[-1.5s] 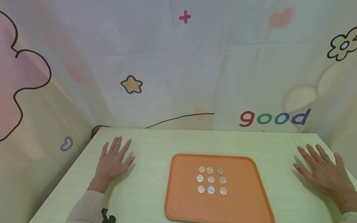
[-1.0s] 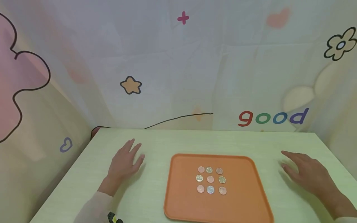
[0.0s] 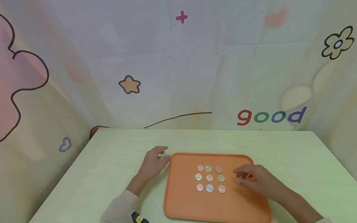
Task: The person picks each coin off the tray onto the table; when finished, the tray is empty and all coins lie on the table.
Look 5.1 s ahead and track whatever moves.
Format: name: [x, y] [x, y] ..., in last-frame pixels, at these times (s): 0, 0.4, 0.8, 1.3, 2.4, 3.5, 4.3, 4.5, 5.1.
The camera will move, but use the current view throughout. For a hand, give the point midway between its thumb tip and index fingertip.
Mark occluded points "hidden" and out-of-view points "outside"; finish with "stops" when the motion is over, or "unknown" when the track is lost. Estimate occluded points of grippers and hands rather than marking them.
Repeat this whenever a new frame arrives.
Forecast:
copper coin: [221, 189] [221, 189] [221, 189] [221, 189] [222, 189] [223, 191] [225, 185] [226, 184] [228, 180]
left hand: [172, 149] [174, 152] [175, 156] stops
right hand: [232, 174] [225, 180] [221, 184] [219, 184] [219, 184] [220, 187] [221, 180] [222, 179] [223, 177]

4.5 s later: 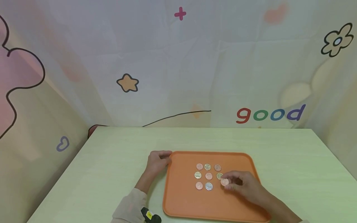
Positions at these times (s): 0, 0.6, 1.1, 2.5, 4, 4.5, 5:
copper coin: [225, 182] [227, 179] [229, 176] [264, 163] stops
right hand: [221, 178] [223, 175] [225, 171] [258, 159] [260, 159] [261, 156] [265, 155]

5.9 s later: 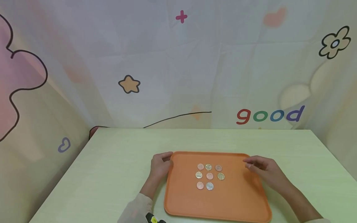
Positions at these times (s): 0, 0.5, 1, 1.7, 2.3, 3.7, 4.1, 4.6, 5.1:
right hand: [242, 160] [226, 164] [221, 168] [219, 172] [218, 172] [218, 174] [218, 174] [218, 174] [219, 172]

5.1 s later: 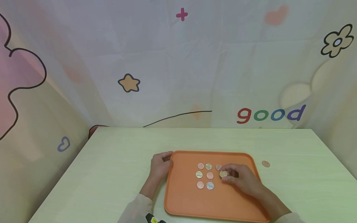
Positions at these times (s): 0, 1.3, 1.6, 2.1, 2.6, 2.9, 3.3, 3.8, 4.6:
gold coin: [224, 174] [227, 168] [231, 164] [240, 161] [251, 160] [259, 158] [270, 157] [278, 161] [278, 163]
right hand: [219, 171] [224, 164] [227, 161] [236, 158] [247, 156] [254, 156] [263, 155] [272, 156] [273, 159]

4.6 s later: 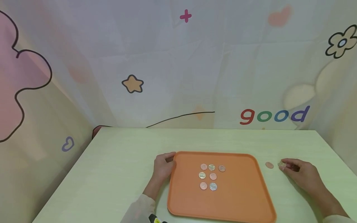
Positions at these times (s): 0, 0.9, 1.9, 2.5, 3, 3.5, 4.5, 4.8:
right hand: [276, 160] [276, 160] [273, 157] [241, 160] [226, 160] [220, 162] stops

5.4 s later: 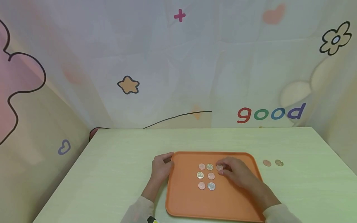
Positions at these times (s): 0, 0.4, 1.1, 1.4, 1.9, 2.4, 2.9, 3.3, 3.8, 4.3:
copper coin: [220, 168] [221, 168] [229, 161] [229, 160] [233, 157] [243, 156] [253, 157] [261, 157] [272, 158] [288, 160]
right hand: [216, 165] [217, 166] [226, 158] [226, 157] [230, 155] [240, 153] [249, 154] [256, 154] [267, 155] [282, 157]

